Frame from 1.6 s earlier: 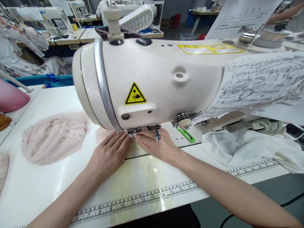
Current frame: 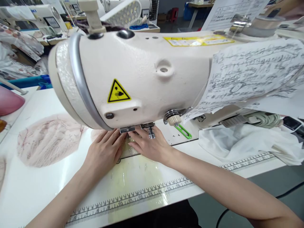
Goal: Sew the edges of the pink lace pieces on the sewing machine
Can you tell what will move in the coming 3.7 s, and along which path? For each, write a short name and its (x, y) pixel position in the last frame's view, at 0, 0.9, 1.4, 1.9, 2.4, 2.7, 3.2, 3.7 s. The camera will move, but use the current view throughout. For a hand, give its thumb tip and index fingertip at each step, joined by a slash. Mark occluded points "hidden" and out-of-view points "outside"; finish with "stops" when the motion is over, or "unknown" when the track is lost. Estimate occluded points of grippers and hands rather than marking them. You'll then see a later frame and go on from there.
pink lace piece: (50, 140) (42, 135) (44, 138) (66, 165) (104, 210) (123, 181) (120, 167) (117, 162)
left hand: (122, 143)/(127, 131) (68, 140)/(68, 143) (56, 148)/(60, 152) unknown
right hand: (130, 142)/(129, 133) (135, 134)/(135, 133) (135, 134)/(136, 134) (136, 133)/(136, 132) (140, 130)/(137, 131) (143, 130)/(136, 131) (140, 133)/(133, 134) (139, 134)/(133, 134)

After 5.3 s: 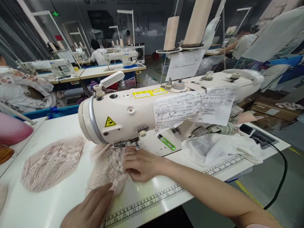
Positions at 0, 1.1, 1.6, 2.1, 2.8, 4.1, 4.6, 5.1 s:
pink lace piece: (108, 171) (112, 162) (113, 162) (113, 160) (114, 158) (112, 157) (110, 156) (109, 156)
left hand: (103, 205)/(111, 189) (118, 170)/(120, 171) (120, 171)/(123, 165) (121, 169)/(123, 162) (123, 168)/(126, 160) (113, 164)/(118, 155) (117, 162)/(120, 152) (119, 162)/(123, 151)
right hand: (130, 170)/(128, 172) (127, 163)/(127, 169) (129, 164)/(126, 169) (128, 163)/(126, 168) (132, 155)/(128, 160) (126, 156)/(124, 160) (129, 151)/(126, 156) unknown

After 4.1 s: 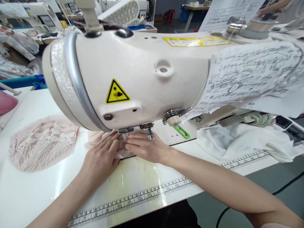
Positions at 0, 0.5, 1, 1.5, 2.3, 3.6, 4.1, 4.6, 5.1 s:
pink lace piece: (113, 143) (111, 142) (110, 142) (111, 141) (110, 142) (109, 141) (109, 140) (110, 140) (106, 138)
left hand: (115, 151)/(121, 140) (120, 149)/(123, 137) (122, 149)/(127, 136) (124, 149)/(128, 138) (118, 151)/(123, 145) (121, 151)/(126, 136) (122, 151)/(128, 136) (122, 152)/(130, 139) (118, 150)/(124, 137)
right hand: (130, 142)/(128, 147) (136, 138)/(130, 142) unknown

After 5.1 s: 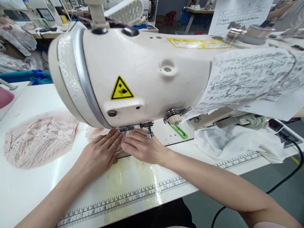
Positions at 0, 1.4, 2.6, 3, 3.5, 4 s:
right hand: (129, 141)/(127, 146) (136, 136)/(132, 143) (131, 139)/(130, 139) (127, 146)/(125, 140) (127, 144)/(125, 136) (129, 144)/(125, 136)

